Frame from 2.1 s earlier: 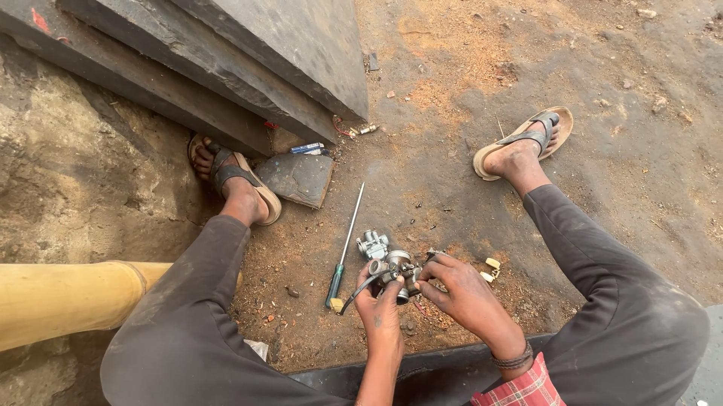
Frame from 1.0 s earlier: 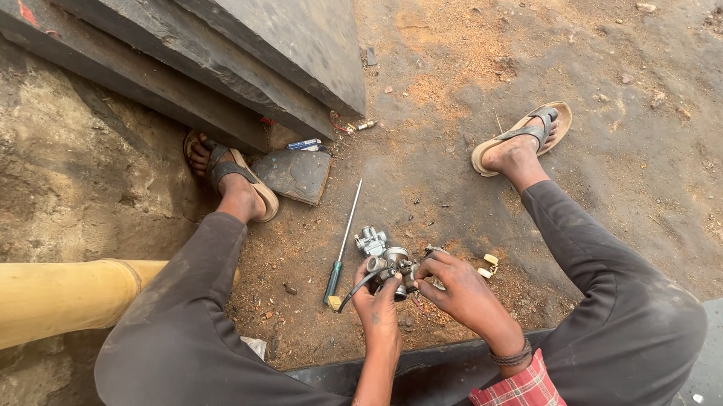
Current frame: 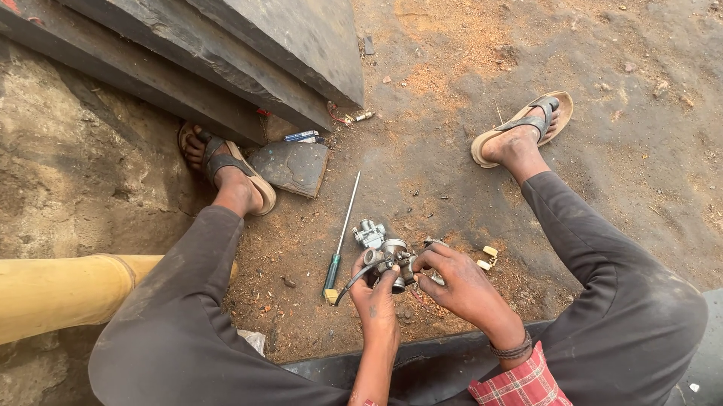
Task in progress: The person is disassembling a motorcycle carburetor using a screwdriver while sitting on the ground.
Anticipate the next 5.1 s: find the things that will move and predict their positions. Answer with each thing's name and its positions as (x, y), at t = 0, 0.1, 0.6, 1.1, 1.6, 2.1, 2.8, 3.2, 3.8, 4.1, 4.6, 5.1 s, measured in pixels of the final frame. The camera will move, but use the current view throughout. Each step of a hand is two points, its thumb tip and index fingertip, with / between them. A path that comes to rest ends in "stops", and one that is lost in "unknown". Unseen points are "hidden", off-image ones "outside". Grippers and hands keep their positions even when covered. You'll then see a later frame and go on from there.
metal carburetor body with black hose: (392, 265) (392, 265) (391, 266) (390, 262) (370, 207) (365, 185) (380, 198) (379, 199) (379, 203) stops
left hand: (396, 269)/(374, 249) (396, 270)/(375, 249) (395, 270)/(373, 250) (393, 268)/(370, 247) (370, 218)/(345, 181) (360, 194)/(350, 167) (379, 211)/(363, 193) (381, 213)/(362, 195) (382, 217)/(364, 197) stops
right hand: (416, 281)/(420, 269) (419, 282)/(420, 269) (417, 283)/(419, 271) (413, 277)/(417, 268) (399, 234)/(402, 222) (385, 210)/(387, 200) (403, 222)/(400, 211) (400, 220)/(403, 212) (403, 224)/(405, 215) stops

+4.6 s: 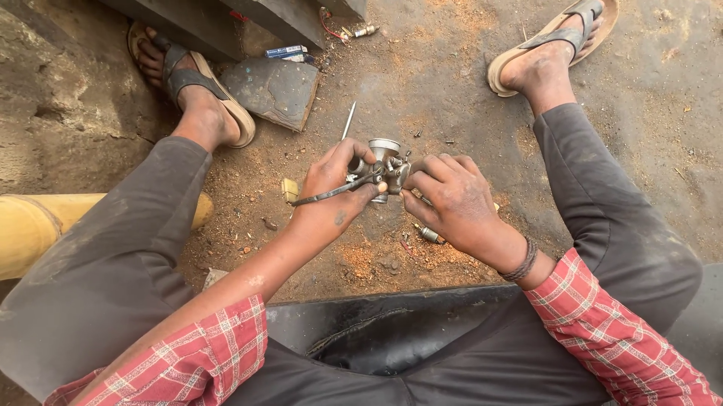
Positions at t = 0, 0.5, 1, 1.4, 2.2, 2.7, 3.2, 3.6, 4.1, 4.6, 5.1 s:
left hand: (381, 188)/(366, 161) (381, 188)/(365, 163) (380, 188)/(363, 164) (378, 190)/(363, 165) (376, 192)/(364, 169) (376, 189)/(367, 167) (374, 189)/(361, 166) (376, 190)/(365, 167) (375, 193)/(367, 171) (376, 192)/(367, 171) (377, 197)/(372, 179)
right hand: (404, 199)/(411, 186) (402, 197)/(407, 186) (402, 201)/(405, 189) (403, 201)/(404, 189) (402, 205)/(402, 188) (403, 201)/(405, 192) (401, 203)/(400, 189) (400, 202)/(403, 191) (398, 206)/(403, 196) (399, 207)/(402, 193) (399, 211)/(405, 202)

